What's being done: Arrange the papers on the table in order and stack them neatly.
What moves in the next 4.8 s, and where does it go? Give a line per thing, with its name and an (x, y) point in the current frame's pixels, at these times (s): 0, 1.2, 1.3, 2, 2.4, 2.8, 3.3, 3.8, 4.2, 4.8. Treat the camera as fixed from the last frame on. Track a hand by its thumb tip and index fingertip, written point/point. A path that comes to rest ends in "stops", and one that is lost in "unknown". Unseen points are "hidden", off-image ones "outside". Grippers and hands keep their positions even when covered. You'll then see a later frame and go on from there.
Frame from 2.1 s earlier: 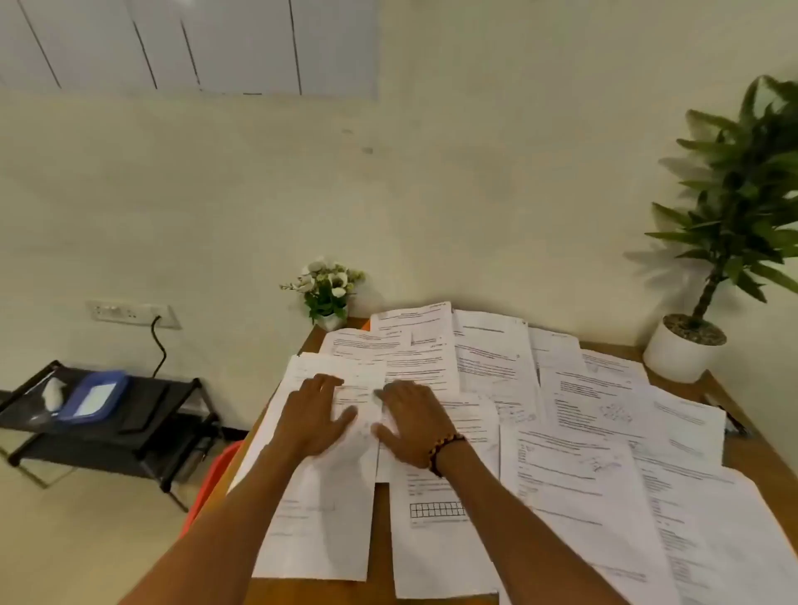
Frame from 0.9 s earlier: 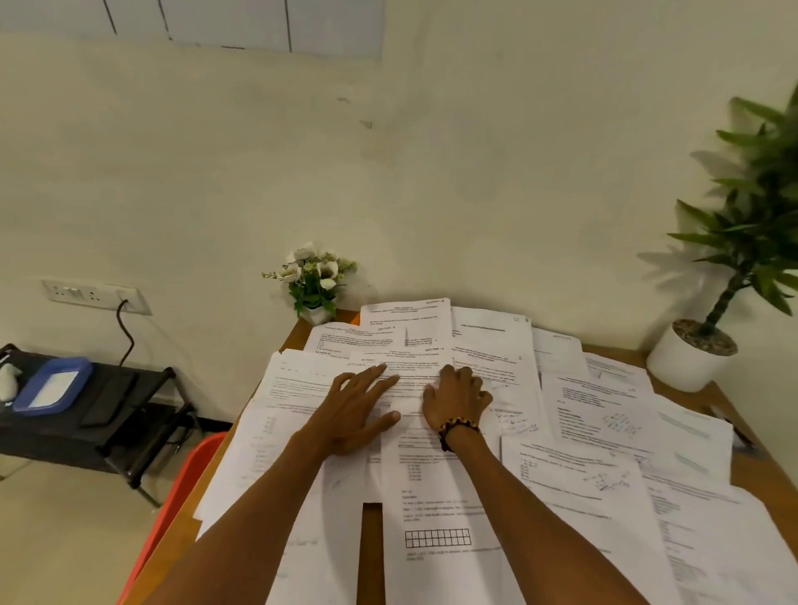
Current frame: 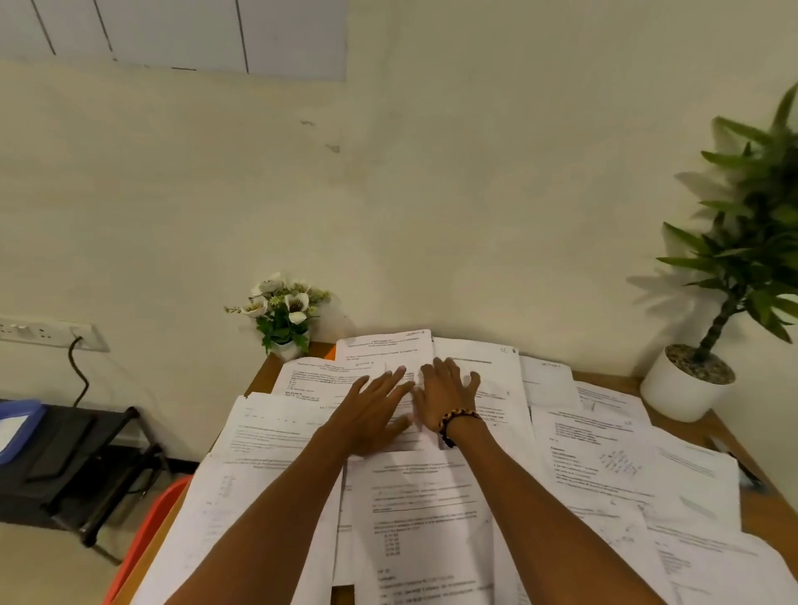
printed sheet with small table (top of paper stack): (480, 364) (480, 355) (492, 350) (533, 324) (487, 375) (424, 492) (377, 515) (390, 524) stops
left hand: (411, 413)/(411, 377) (439, 418)/(445, 386) (438, 420)/(444, 388) (448, 420)/(446, 388) (445, 333)/(450, 340) (389, 411)/(370, 376) (387, 424)/(383, 395) (393, 433)/(396, 403) (390, 430)/(395, 401) (389, 431)/(393, 396)
right hand: (418, 387)/(423, 372) (530, 374)/(526, 372) (551, 364)/(547, 358) (610, 274)/(605, 285) (553, 321)/(552, 331) (454, 446)/(451, 428) (429, 394)/(445, 417) (415, 365)/(432, 365) (410, 369)/(440, 353) (425, 356)/(424, 356)

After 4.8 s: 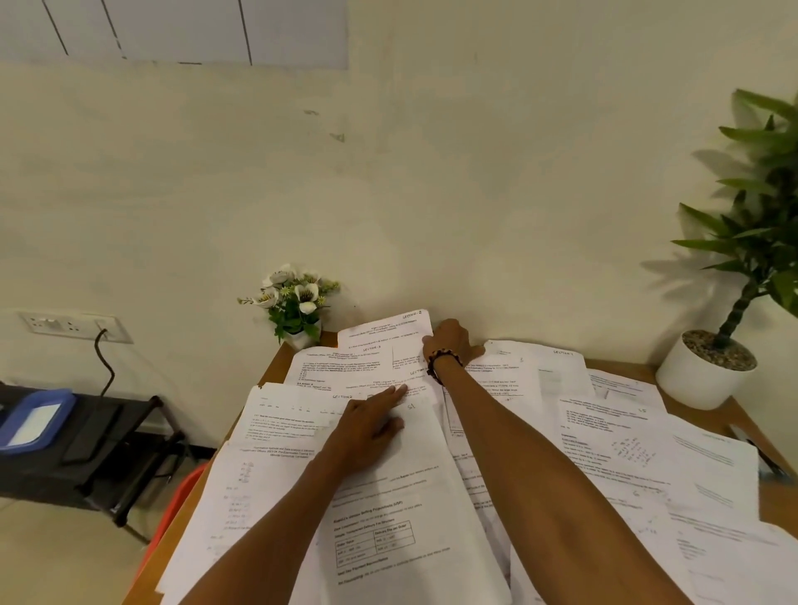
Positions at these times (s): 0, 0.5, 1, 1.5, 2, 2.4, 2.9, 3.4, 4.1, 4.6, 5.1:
printed sheet with small table (top of paper stack): (399, 505) (396, 515) (416, 466) (435, 396) (394, 407) (336, 425) (264, 453) (296, 536) (302, 544) (307, 540) (307, 540)
printed sheet with dense text: (387, 336) (416, 308) (395, 307) hidden hidden hidden hidden hidden hidden hidden hidden
left hand: (399, 417)/(403, 384) (396, 422)/(402, 393) (399, 363)/(392, 355) (376, 306)/(367, 310) (357, 302)/(351, 301) (294, 326)/(290, 325) (248, 353)/(251, 351) (301, 412)/(297, 390) (339, 442)/(349, 405) stops
right hand: (435, 344)/(434, 344) (476, 280)/(466, 274) (459, 280)/(451, 283) (401, 314)/(429, 322) (386, 333)/(397, 311) (350, 365)/(369, 377) (379, 463)/(388, 453) (403, 466)/(398, 450) (368, 369)/(386, 354) (376, 372)/(378, 373) (371, 359)/(378, 362)

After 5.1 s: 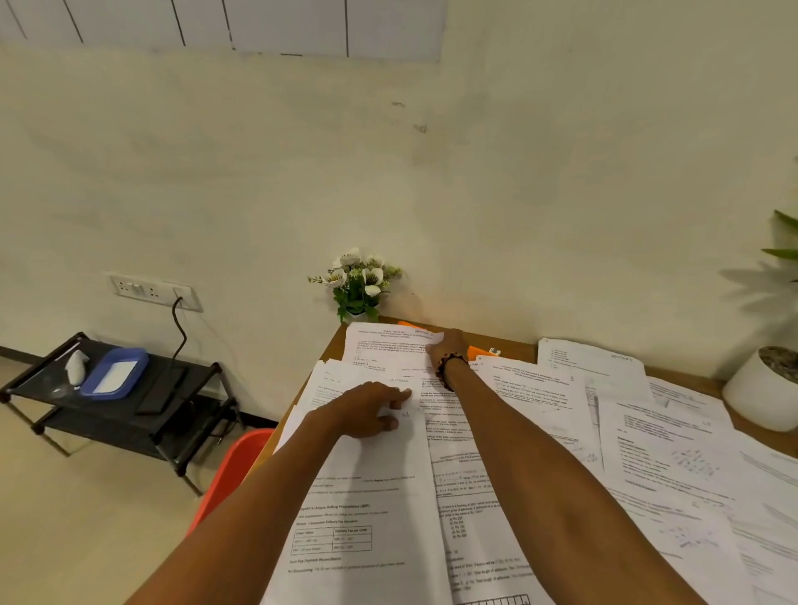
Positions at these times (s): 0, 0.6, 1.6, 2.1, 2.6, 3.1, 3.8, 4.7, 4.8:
printed sheet with small table (top of paper stack): (364, 505) (360, 510) (426, 450) (445, 413) (428, 352) (428, 357) (442, 370) (498, 577) (499, 578)
printed sheet with dense text: (389, 351) (414, 335) (428, 388) hidden hidden hidden hidden hidden hidden
left hand: (397, 419)/(406, 388) (394, 423)/(405, 391) (403, 352)/(391, 345) (397, 324)/(389, 319) (352, 315)/(347, 312) (386, 341)/(375, 337) (387, 332)/(387, 332) (493, 464)/(499, 431) (491, 465)/(501, 436)
right hand: (428, 345)/(434, 349) (459, 309)/(454, 303) (417, 300)/(427, 310) (416, 355)/(425, 328) (487, 338)/(489, 298) (475, 350)/(478, 311) (512, 365)/(512, 352) (512, 475)/(526, 465) (519, 482)/(536, 469)

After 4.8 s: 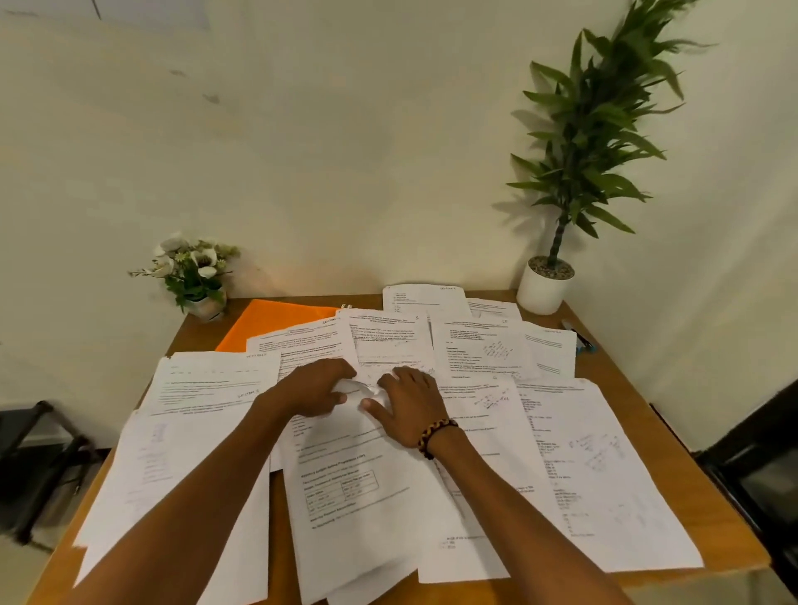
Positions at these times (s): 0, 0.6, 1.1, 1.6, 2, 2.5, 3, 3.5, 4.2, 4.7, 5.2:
printed sheet with small table (top of paper stack): (364, 480) (360, 475) (381, 450) (386, 432) (393, 432) (389, 432) (388, 433) (416, 401) (418, 312) (406, 307) (406, 334)
printed question sheet: (425, 299) (425, 299) (425, 299) (425, 299) (425, 299) (421, 284) (433, 244) (415, 254) hidden hidden hidden
left hand: (346, 397)/(353, 371) (362, 392)/(372, 368) (385, 374)/(395, 345) (406, 362)/(421, 332) (411, 363)/(431, 338) (413, 364)/(431, 338) (410, 365)/(428, 338) (414, 333)/(420, 325) (377, 269)/(371, 271) (365, 254)/(356, 251) (376, 241)/(361, 242)
right hand: (364, 399)/(383, 388) (426, 375)/(431, 368) (432, 352)/(431, 343) (453, 323)/(444, 320) (449, 309)/(458, 296) (466, 294)/(467, 291) (484, 225)/(472, 225) (456, 246)/(448, 241) (419, 255)/(424, 274) (402, 283)/(410, 272) (417, 288)/(412, 272)

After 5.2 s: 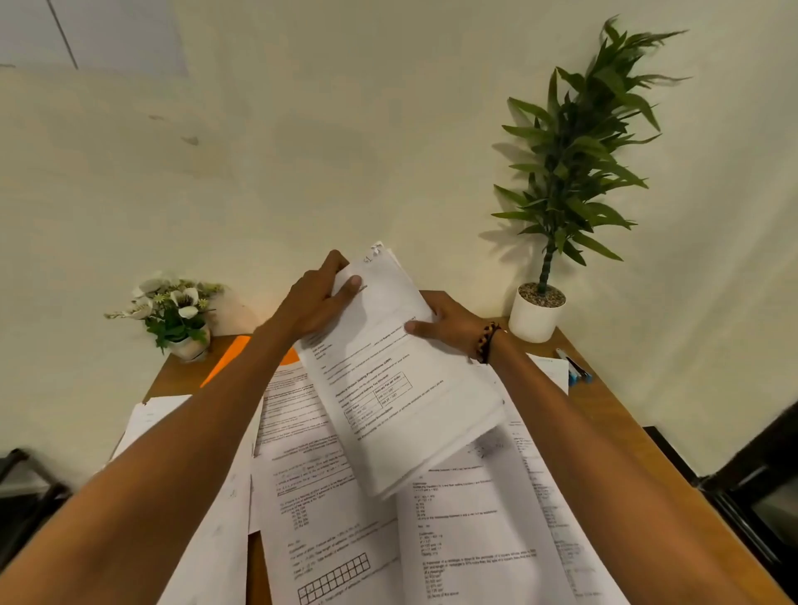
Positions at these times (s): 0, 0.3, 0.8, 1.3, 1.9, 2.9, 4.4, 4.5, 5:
printed sheet with small table (top of paper stack): (393, 374) (392, 422) (395, 473) (400, 475) (405, 485) (427, 367) (357, 360) (360, 375) (343, 522)
printed sheet with blue scribbles: (461, 362) (461, 362) (461, 362) (461, 362) (503, 332) hidden hidden hidden hidden
left hand: (359, 278)/(344, 280) (380, 325)/(365, 330) (416, 380)/(416, 358) (431, 394)/(429, 385) (432, 401)/(429, 388) (391, 297)/(387, 299) (290, 325)/(295, 328) (294, 330)/(302, 333) (360, 406)/(358, 392)
right hand: (403, 326)/(398, 308) (401, 371)/(393, 347) (442, 359)/(453, 380) (492, 386)/(514, 368) (536, 327)/(537, 321) (439, 295)/(448, 319) (407, 339)/(412, 328) (411, 355)/(416, 337) (433, 413)/(430, 424)

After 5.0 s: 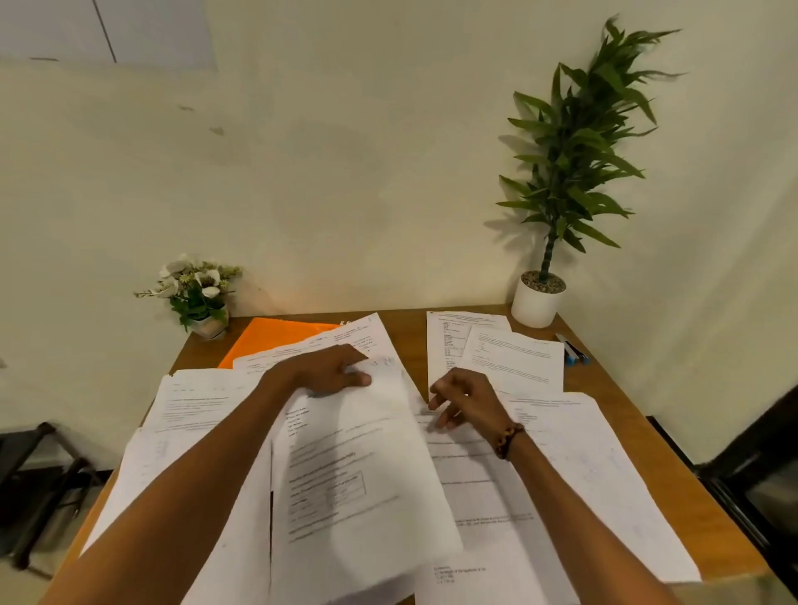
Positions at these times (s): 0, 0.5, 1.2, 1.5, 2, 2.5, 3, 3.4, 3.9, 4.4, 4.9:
printed sheet with small table (top of paper stack): (355, 480) (371, 530) (381, 531) (419, 526) (463, 509) (472, 521) (489, 515) (504, 509) (520, 442) (511, 360) (507, 362)
printed question sheet with handwritten note: (486, 511) (486, 511) (484, 515) (504, 518) hidden hidden hidden hidden hidden hidden hidden
printed sheet with handwritten workings: (598, 480) (598, 480) (598, 480) (598, 480) (598, 480) (582, 486) (576, 490) hidden hidden hidden hidden
left hand: (371, 376)/(369, 366) (404, 428)/(409, 421) (427, 434)/(433, 427) (451, 425)/(458, 413) (475, 407)/(477, 387) (491, 415)/(491, 400) (496, 405)/(494, 396) (509, 399)/(506, 372) (480, 368)/(449, 343) (478, 337)/(474, 328) (493, 352)/(476, 337)
right hand: (439, 382)/(436, 394) (456, 463)/(472, 438) (495, 464)/(508, 434) (499, 454)/(500, 450) (490, 448)/(500, 420) (552, 455)/(609, 442) (567, 447)/(572, 455) (547, 435)/(536, 442) (568, 417)/(576, 400) (554, 357)/(558, 353) (526, 367)/(534, 353)

